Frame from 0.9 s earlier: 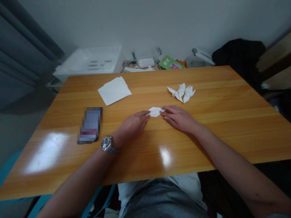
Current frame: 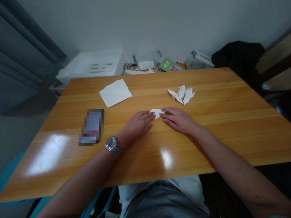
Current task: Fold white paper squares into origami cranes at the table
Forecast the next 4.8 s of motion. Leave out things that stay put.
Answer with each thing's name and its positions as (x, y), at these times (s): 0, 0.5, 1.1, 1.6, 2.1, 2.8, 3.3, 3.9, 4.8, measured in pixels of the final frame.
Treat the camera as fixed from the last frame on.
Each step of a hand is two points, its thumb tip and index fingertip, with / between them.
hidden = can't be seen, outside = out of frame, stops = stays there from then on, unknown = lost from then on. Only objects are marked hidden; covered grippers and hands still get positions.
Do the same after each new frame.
partly folded white paper: (157, 113) (157, 115) (157, 119) (157, 120) (157, 118) stops
right hand: (164, 120)/(159, 116) (164, 121)/(160, 118) (163, 122)/(160, 121) (164, 122)/(161, 121) (163, 119)/(161, 120) (164, 114)/(162, 115) (162, 120)/(158, 119) stops

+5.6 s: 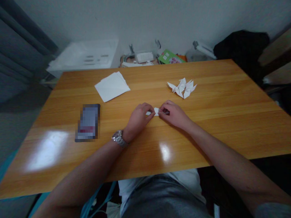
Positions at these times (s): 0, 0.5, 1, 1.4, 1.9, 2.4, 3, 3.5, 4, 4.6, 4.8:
left hand: (154, 113)/(154, 113) (155, 113)/(155, 113) (155, 118)/(158, 114) (150, 120)/(156, 116) (154, 126)/(158, 119) (155, 125)/(158, 116) (155, 126)/(158, 117) (154, 126)/(156, 120) (154, 123)/(156, 117) (153, 119)/(154, 116) (151, 115)/(153, 115)
right hand: (160, 113)/(160, 114) (160, 113)/(159, 113) (161, 111)/(160, 110) (160, 111)/(159, 110) (160, 110)/(159, 107) (163, 115)/(156, 110) (164, 108)/(158, 103) (164, 108)/(158, 102) (162, 114)/(157, 111) (161, 114)/(159, 115) (160, 114)/(159, 113)

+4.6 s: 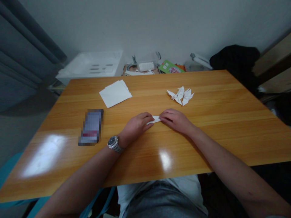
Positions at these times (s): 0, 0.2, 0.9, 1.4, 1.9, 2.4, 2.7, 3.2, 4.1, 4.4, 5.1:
right hand: (161, 120)/(160, 121) (160, 120)/(159, 119) (163, 115)/(163, 116) (162, 119)/(157, 114) (160, 120)/(156, 118) (159, 118)/(159, 119) (159, 118)/(159, 118) (158, 117)/(159, 118) (158, 117)/(159, 117) (158, 117)/(157, 116) (158, 117)/(156, 113)

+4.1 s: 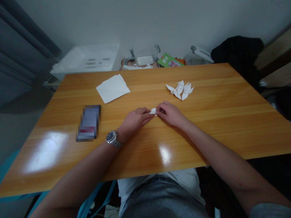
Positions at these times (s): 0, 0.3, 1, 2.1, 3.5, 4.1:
left hand: (152, 119)/(154, 117) (152, 120)/(154, 117) (149, 122)/(152, 118) (149, 121)/(152, 119) (152, 118)/(152, 114) (150, 113)/(152, 109)

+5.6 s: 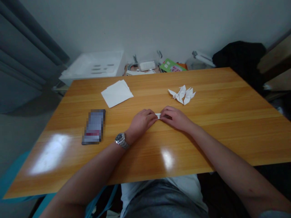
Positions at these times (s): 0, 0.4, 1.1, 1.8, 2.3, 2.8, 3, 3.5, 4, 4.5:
left hand: (158, 120)/(157, 120) (156, 118)/(156, 119) (156, 116)/(156, 118) (156, 117)/(157, 115) (157, 117)/(158, 116) (156, 118)/(159, 117) (156, 118)/(159, 117) (159, 122)/(162, 118) (161, 127)/(163, 119) (161, 126)/(165, 118)
right hand: (161, 118)/(161, 120) (161, 117)/(161, 117) (161, 116)/(161, 117) (161, 117)/(160, 117) (162, 119)/(160, 119) (165, 118)/(160, 118) (165, 118)/(161, 118) (166, 115)/(162, 116) (169, 116)/(162, 114) (168, 119)/(163, 117)

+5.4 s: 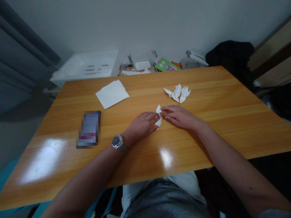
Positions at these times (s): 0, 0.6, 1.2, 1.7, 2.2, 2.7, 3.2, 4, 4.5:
left hand: (158, 126)/(162, 118) (159, 130)/(162, 122) (158, 131)/(161, 124) (159, 129)/(162, 124) (159, 129)/(161, 123) (157, 125)/(159, 116) (155, 121)/(155, 115) (153, 118)/(154, 116) (154, 117)/(154, 117)

